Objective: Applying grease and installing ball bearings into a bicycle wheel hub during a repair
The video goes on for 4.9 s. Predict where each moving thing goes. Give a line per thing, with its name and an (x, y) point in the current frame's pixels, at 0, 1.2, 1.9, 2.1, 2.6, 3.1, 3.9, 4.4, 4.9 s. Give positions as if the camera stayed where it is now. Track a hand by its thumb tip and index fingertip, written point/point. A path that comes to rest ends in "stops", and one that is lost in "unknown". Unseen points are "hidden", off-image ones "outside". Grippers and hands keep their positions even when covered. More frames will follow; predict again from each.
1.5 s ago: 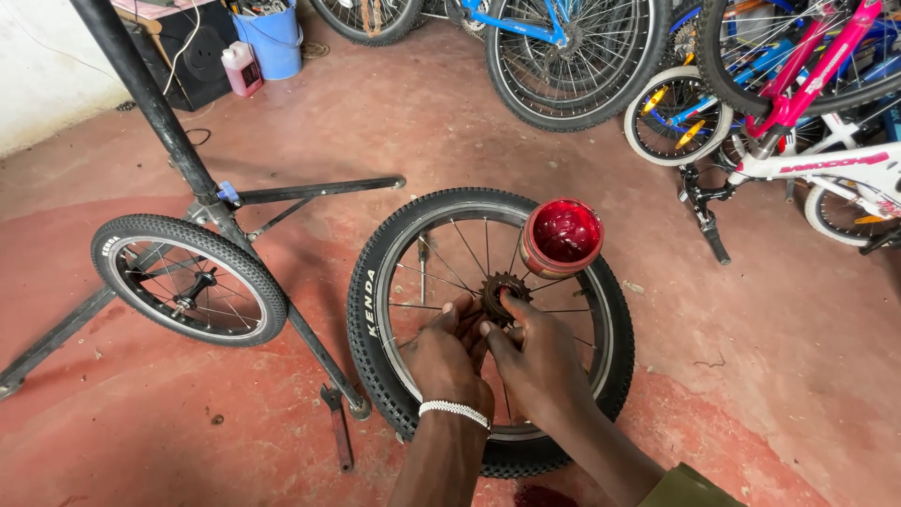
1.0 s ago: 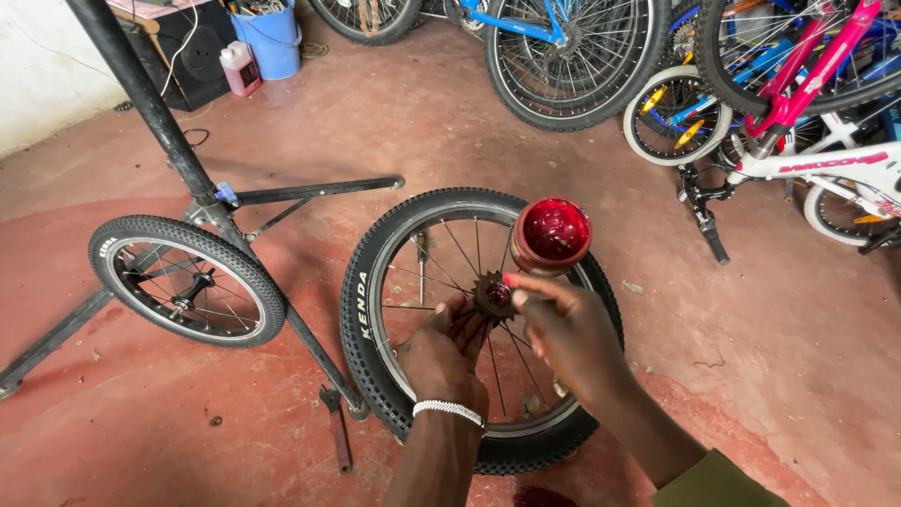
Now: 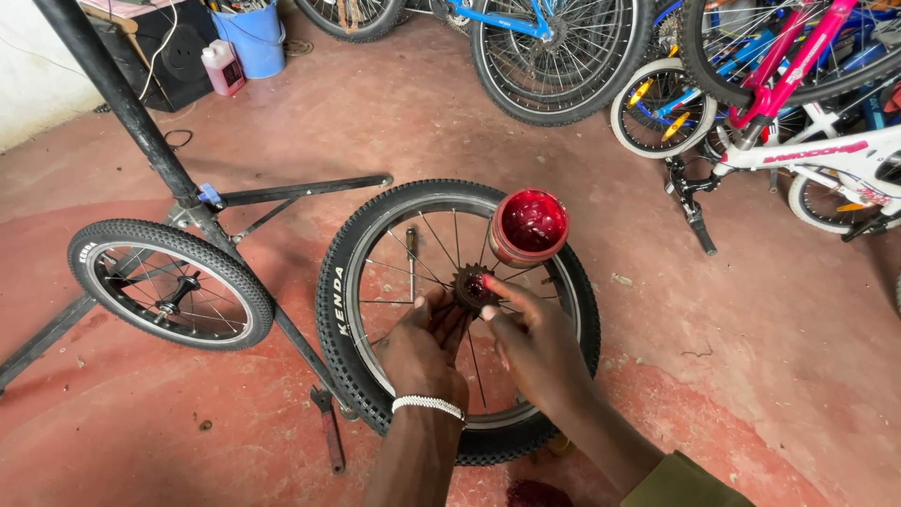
Kenda bicycle wheel with sprocket: (459, 318) (462, 318) (482, 317) (482, 322) (481, 328) (421, 303) (438, 367) (441, 365) (493, 278)
red grease tub: (529, 228) (529, 228) (573, 245) (570, 246) (569, 251) (602, 299) (499, 389) stops
small steel ball bearings: hidden hidden hidden hidden hidden (391, 328) (419, 395) (419, 398) (452, 338)
left hand: (422, 305)/(441, 295) (426, 299)/(445, 296) (442, 294)/(463, 291) (445, 298)/(464, 295) (438, 303)/(462, 300) (378, 304)/(398, 294) (406, 378)/(417, 369) (408, 380)/(415, 369) (436, 318)/(444, 306)
right hand: (489, 315)/(486, 275) (499, 310)/(510, 270) (561, 290)/(566, 271) (563, 297)/(569, 274) (556, 300)/(579, 253) (592, 300)/(646, 282) (541, 367)/(524, 383) (550, 370)/(536, 369) (524, 263)/(481, 294)

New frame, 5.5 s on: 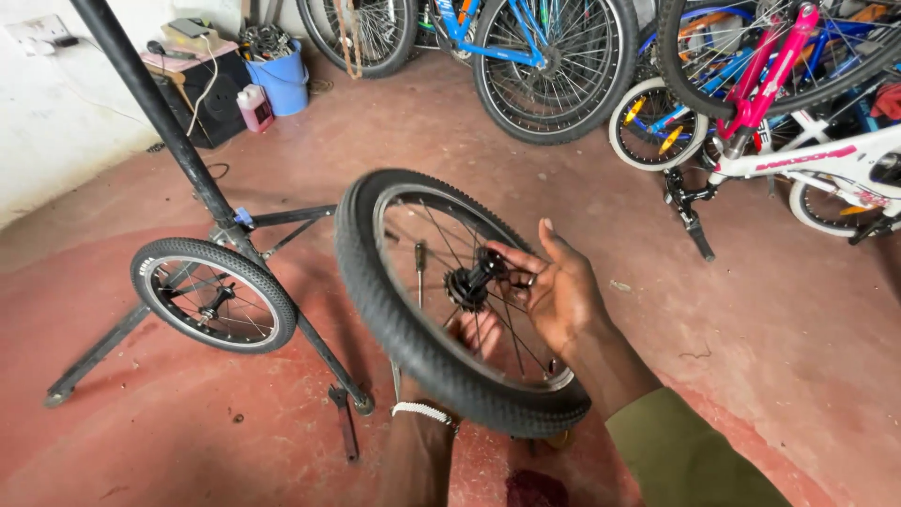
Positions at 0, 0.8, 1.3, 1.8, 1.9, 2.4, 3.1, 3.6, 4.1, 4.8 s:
Kenda bicycle wheel with sprocket: (469, 296) (487, 303) (473, 316) (497, 317) (493, 319) (494, 314) (498, 302) (481, 303) (482, 291) (457, 276)
small steel ball bearings: (428, 331) (395, 329) (433, 321) (445, 327) (448, 330) (453, 332) (432, 348) (420, 343) (427, 331) (418, 316)
left hand: (460, 307)/(463, 306) (377, 287)/(404, 264) (400, 281)/(440, 256) (460, 295)/(474, 252) (456, 289)/(474, 255) (458, 297)/(478, 256) (412, 316)/(444, 301) (395, 314)/(429, 294) (382, 305)/(432, 270) (366, 290)/(416, 258)
right hand: (547, 215)/(495, 243) (538, 244)/(579, 223) (512, 255)/(551, 243) (515, 256)/(563, 240) (515, 257)/(561, 241) (516, 252)/(557, 233) (532, 242)/(562, 219) (514, 245)/(540, 215) (511, 244)/(540, 208) (446, 308)/(402, 298)

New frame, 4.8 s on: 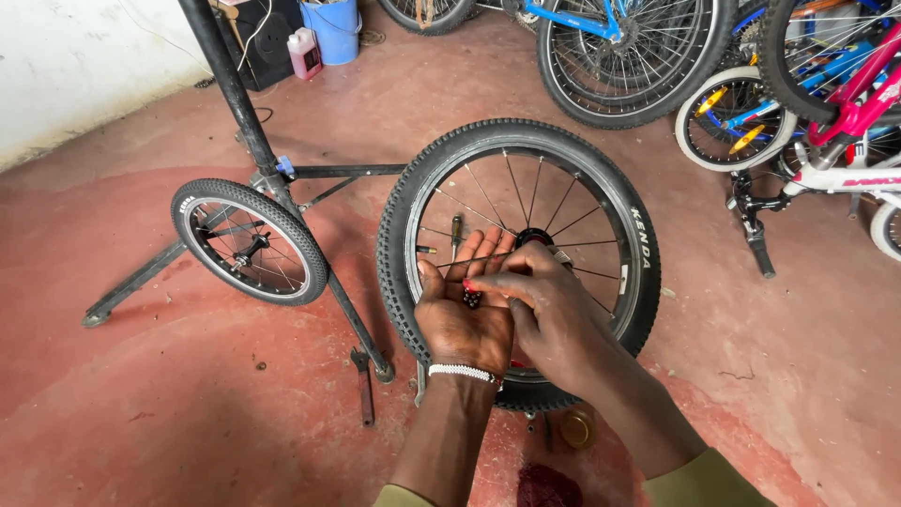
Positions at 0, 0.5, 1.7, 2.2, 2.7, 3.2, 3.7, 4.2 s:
Kenda bicycle wheel with sprocket: (521, 262) (526, 267) (524, 285) (518, 294) (517, 286) (515, 278) (514, 275) (507, 275)
small steel ball bearings: (472, 299) (477, 304) (476, 313) (468, 319) (464, 316) (460, 313) stops
left hand: (420, 263)/(477, 235) (424, 264)/(485, 236) (426, 280)/(482, 251) (423, 287)/(474, 259) unknown
right hand: (510, 297)/(463, 278) (503, 279)/(494, 247) (500, 286)/(507, 266) (566, 272)/(568, 240) (547, 287)/(530, 266) (545, 290)/(515, 260) (556, 290)/(524, 264) (535, 299)/(511, 255)

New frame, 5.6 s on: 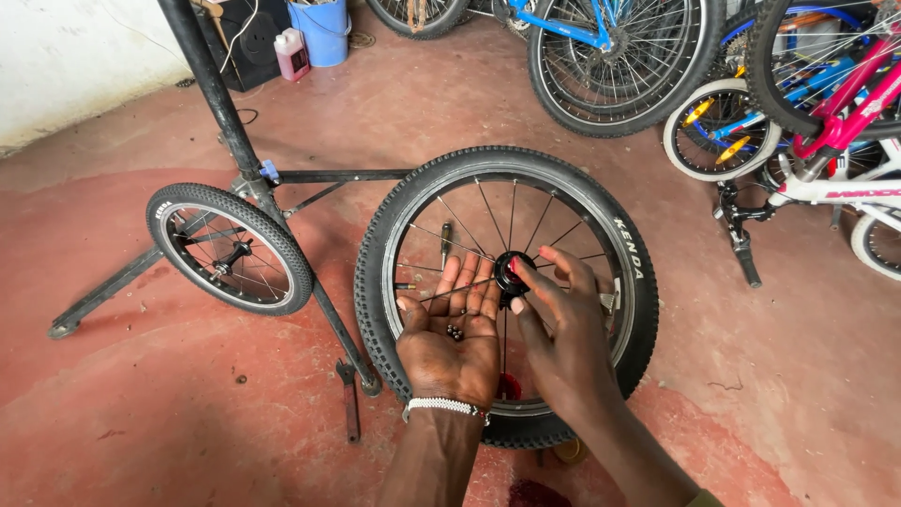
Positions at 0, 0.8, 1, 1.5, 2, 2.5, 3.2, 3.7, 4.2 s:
left hand: (400, 296)/(455, 258) (403, 300)/(462, 263) (402, 295)/(462, 264) (402, 295)/(459, 263) (407, 300)/(462, 270) (401, 300)/(457, 269) (400, 289)/(456, 255) (412, 287)/(472, 264) (413, 293)/(471, 268)
right hand: (523, 306)/(514, 261) (527, 319)/(475, 298) (507, 318)/(466, 315) (529, 301)/(503, 280) (551, 300)/(532, 287) (545, 305)/(519, 290) (534, 309)/(491, 292) (515, 332)/(460, 320) (538, 288)/(528, 271)

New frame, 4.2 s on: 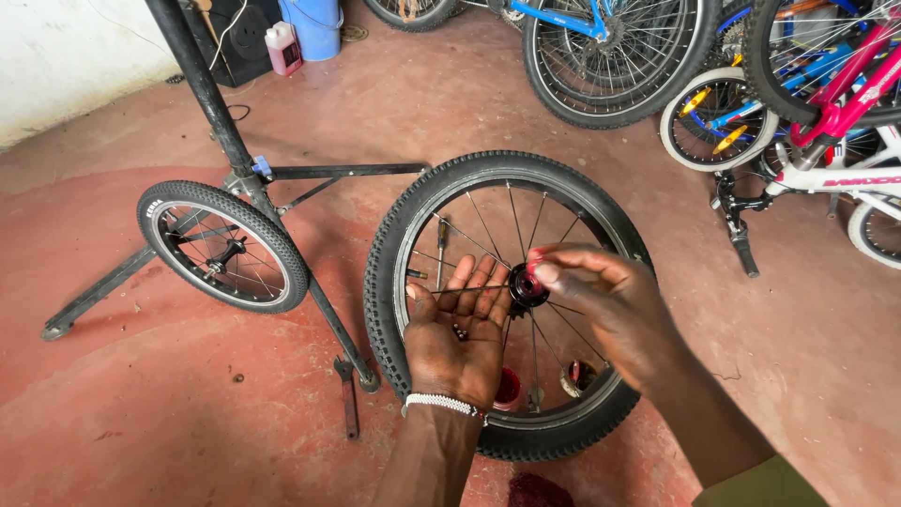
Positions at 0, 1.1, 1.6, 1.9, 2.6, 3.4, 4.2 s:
Kenda bicycle wheel with sprocket: (514, 300) (515, 335) (523, 342) (520, 340) (515, 345) (518, 326) (569, 324)
small steel ball bearings: (460, 332) (454, 339) (463, 343) (461, 341) (459, 343) (456, 337) (486, 321)
left hand: (409, 288)/(468, 262) (420, 294)/(478, 284) (430, 295)/(487, 287) (427, 297)/(484, 285) (426, 301)/(482, 290) (426, 294)/(477, 281) (455, 258)/(523, 246)
right hand: (536, 281)/(525, 264) (560, 336)/(538, 323) (547, 347)/(547, 332) (557, 341)/(539, 308) (553, 347)/(543, 295) (533, 356)/(557, 257) (574, 307)/(626, 248)

